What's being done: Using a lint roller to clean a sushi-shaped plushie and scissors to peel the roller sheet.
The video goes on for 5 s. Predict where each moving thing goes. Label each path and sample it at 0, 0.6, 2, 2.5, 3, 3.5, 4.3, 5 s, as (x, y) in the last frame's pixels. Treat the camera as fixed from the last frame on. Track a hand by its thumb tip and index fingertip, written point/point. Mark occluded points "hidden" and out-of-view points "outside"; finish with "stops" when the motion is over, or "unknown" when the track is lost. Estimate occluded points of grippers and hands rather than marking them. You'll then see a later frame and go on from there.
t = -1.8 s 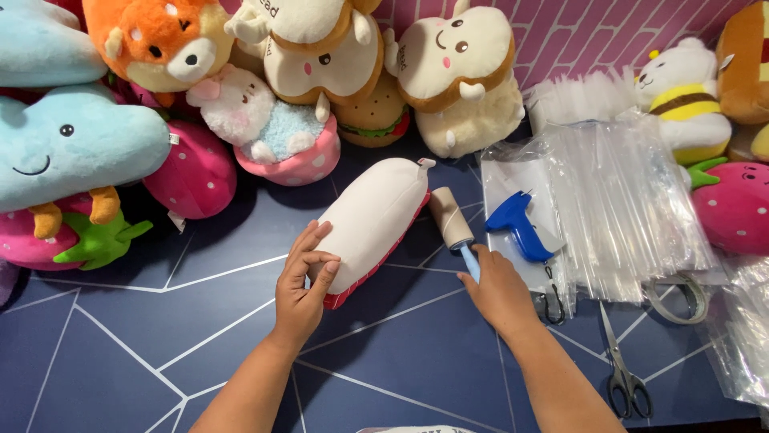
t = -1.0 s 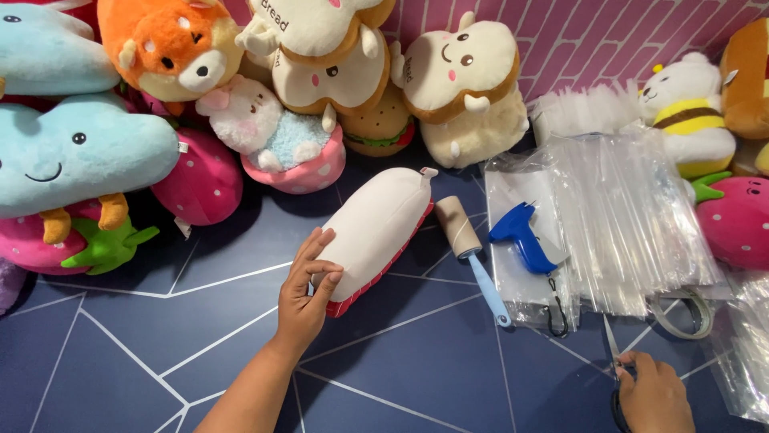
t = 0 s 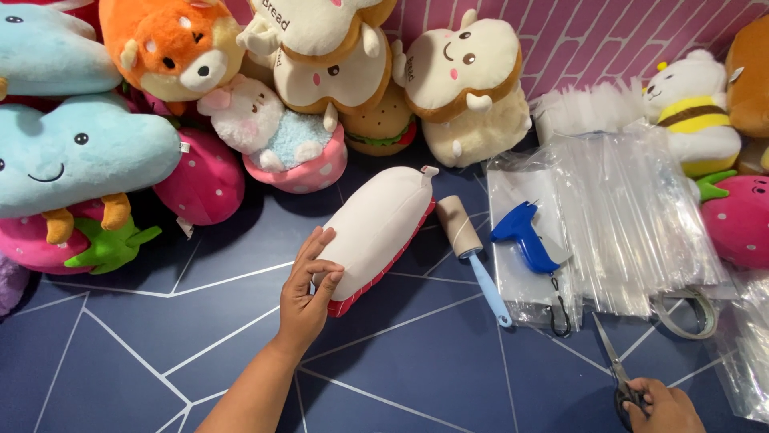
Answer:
black-handled scissors: (619, 372) (641, 369) (393, 262) (390, 261) (387, 260) stops
right hand: (627, 405)/(632, 386) (663, 401)/(666, 382) (445, 265)/(419, 234) (441, 268)/(415, 239) (436, 268)/(410, 238) (436, 264)/(410, 235) stops

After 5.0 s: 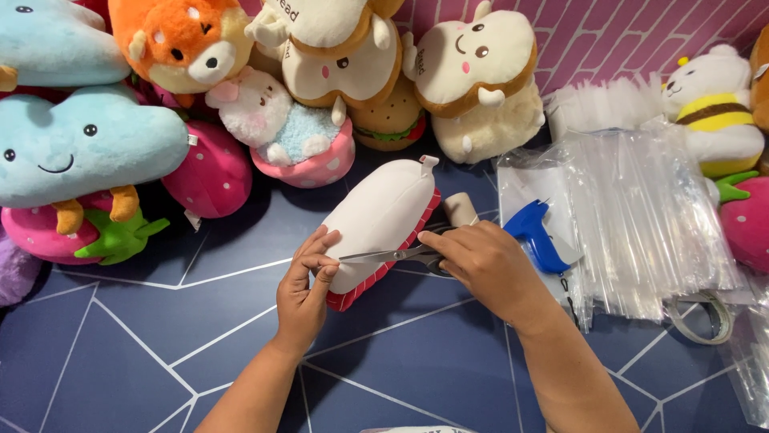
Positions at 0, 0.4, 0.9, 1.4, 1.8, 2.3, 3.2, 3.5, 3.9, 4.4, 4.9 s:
red and white sushi plushie: (380, 226) (380, 226) (379, 226) (379, 226) (380, 226) (378, 226) (381, 226) (391, 227) (392, 231) (391, 235) (399, 245)
lint roller with blue handle: (461, 212) (461, 212) (461, 212) (461, 212) (461, 212) (461, 212) (461, 212) (461, 212) (461, 212) (478, 231) (491, 233)
black-handled scissors: (398, 254) (397, 256) (396, 255) (397, 254) (397, 254) (413, 235) (672, 325) (638, 339) (633, 344) stops
left hand: (335, 265)/(340, 267) (335, 265)/(340, 266) (335, 264)/(340, 267) (335, 265)/(340, 267) (335, 265)/(340, 268) (326, 262)/(334, 265) (365, 280)/(370, 284) (380, 291)/(380, 292) (392, 311)/(377, 308) (382, 304)/(329, 233) (376, 298)/(328, 221)
right hand: (443, 261)/(421, 234) (438, 264)/(421, 234) (438, 264)/(418, 233) (441, 261)/(416, 231) (444, 260)/(419, 233) (453, 240)/(441, 219) (657, 354)/(679, 361) (625, 360)/(633, 377) (468, 306)/(472, 299) (469, 264)/(483, 239) (502, 263)/(510, 229)

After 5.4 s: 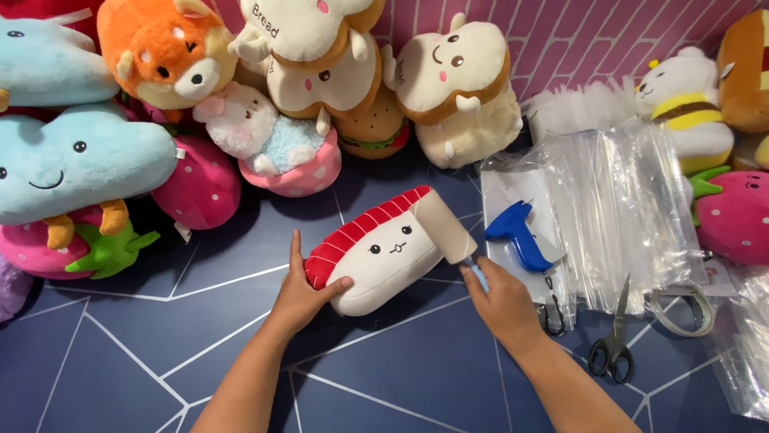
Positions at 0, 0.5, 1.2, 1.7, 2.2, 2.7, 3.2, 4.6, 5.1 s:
red and white sushi plushie: (376, 250) (371, 242) (370, 255) (372, 260) (371, 263) (365, 261) (373, 259) (335, 233) (332, 226)
lint roller with blue handle: (452, 241) (408, 274) (403, 264) (421, 247) (449, 231) (450, 225) (473, 223) (437, 255) (361, 340)
left hand: (358, 282)/(295, 232) (329, 268)/(325, 250) (323, 261)/(326, 252) (302, 249)/(326, 258) (298, 252)/(324, 262) (290, 251)/(315, 260) (281, 267)/(314, 262) (287, 250)/(278, 238) (278, 243)/(273, 229)
right hand: (463, 272)/(474, 261) (428, 303)/(434, 293) (425, 300)/(436, 285) (435, 283)/(449, 272) (456, 264)/(468, 258) (454, 257)/(469, 266) (453, 255)/(461, 257) (455, 279)/(467, 273) (414, 346)/(371, 321)

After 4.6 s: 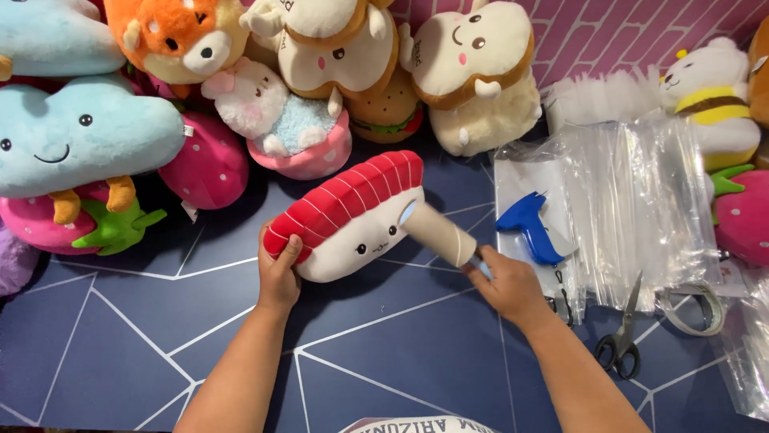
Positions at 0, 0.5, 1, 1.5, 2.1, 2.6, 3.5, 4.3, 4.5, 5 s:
red and white sushi plushie: (346, 216) (343, 210) (343, 212) (345, 215) (343, 212) (346, 212) (384, 232) (382, 231) (380, 234) (384, 225)
lint roller with blue handle: (449, 243) (370, 324) (506, 380) (550, 303) (460, 279) (434, 279) (376, 279) (376, 283) (441, 225) (374, 280)
left hand: (297, 233)/(288, 220) (288, 225)/(283, 210) (291, 228)/(284, 212) (299, 224)/(287, 217) (295, 222)/(286, 215) (296, 229)/(287, 213) (346, 282)/(333, 239) (347, 284)/(331, 240) (357, 282)/(332, 235) (352, 274)/(333, 232)
right hand: (466, 268)/(478, 262) (421, 333)/(379, 307) (550, 419)/(523, 366) (532, 344)/(532, 322) (473, 330)/(467, 302) unknown

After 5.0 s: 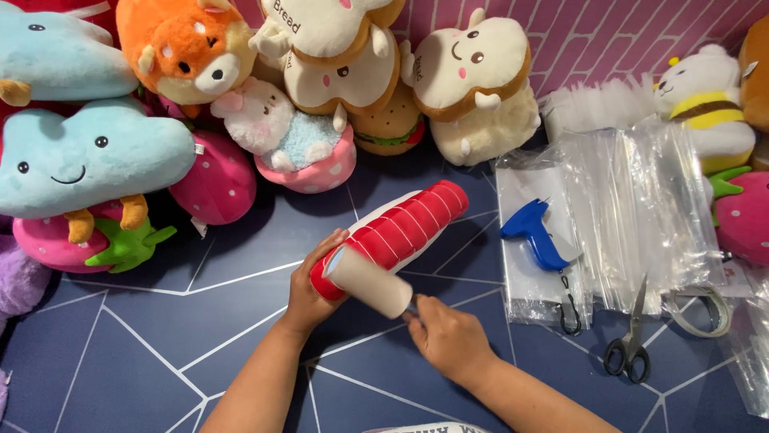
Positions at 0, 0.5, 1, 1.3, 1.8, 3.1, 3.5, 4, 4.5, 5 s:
red and white sushi plushie: (390, 236) (387, 244) (387, 245) (384, 244) (384, 250) (397, 255) (400, 266) stops
lint roller with blue handle: (382, 290) (446, 235) (446, 231) (509, 216) (497, 221) (544, 241) (541, 238) (545, 255) (518, 263) (496, 264)
left hand: (361, 284)/(342, 243) (365, 292)/(344, 243) (365, 293)/(344, 243) (356, 289)/(336, 243) (341, 284)/(317, 246) (355, 282)/(316, 228) (357, 286)/(344, 257) (372, 307)/(344, 247) (365, 292)/(361, 261) (378, 292)/(367, 256)
right hand: (411, 316)/(419, 302) (453, 271)/(462, 272) (454, 268)/(462, 270) (480, 232)/(480, 252) (458, 253)/(471, 261) (451, 282)/(469, 234) (456, 289)/(465, 258) (449, 294)/(474, 287) (445, 290)/(474, 297) (438, 295)/(444, 253)

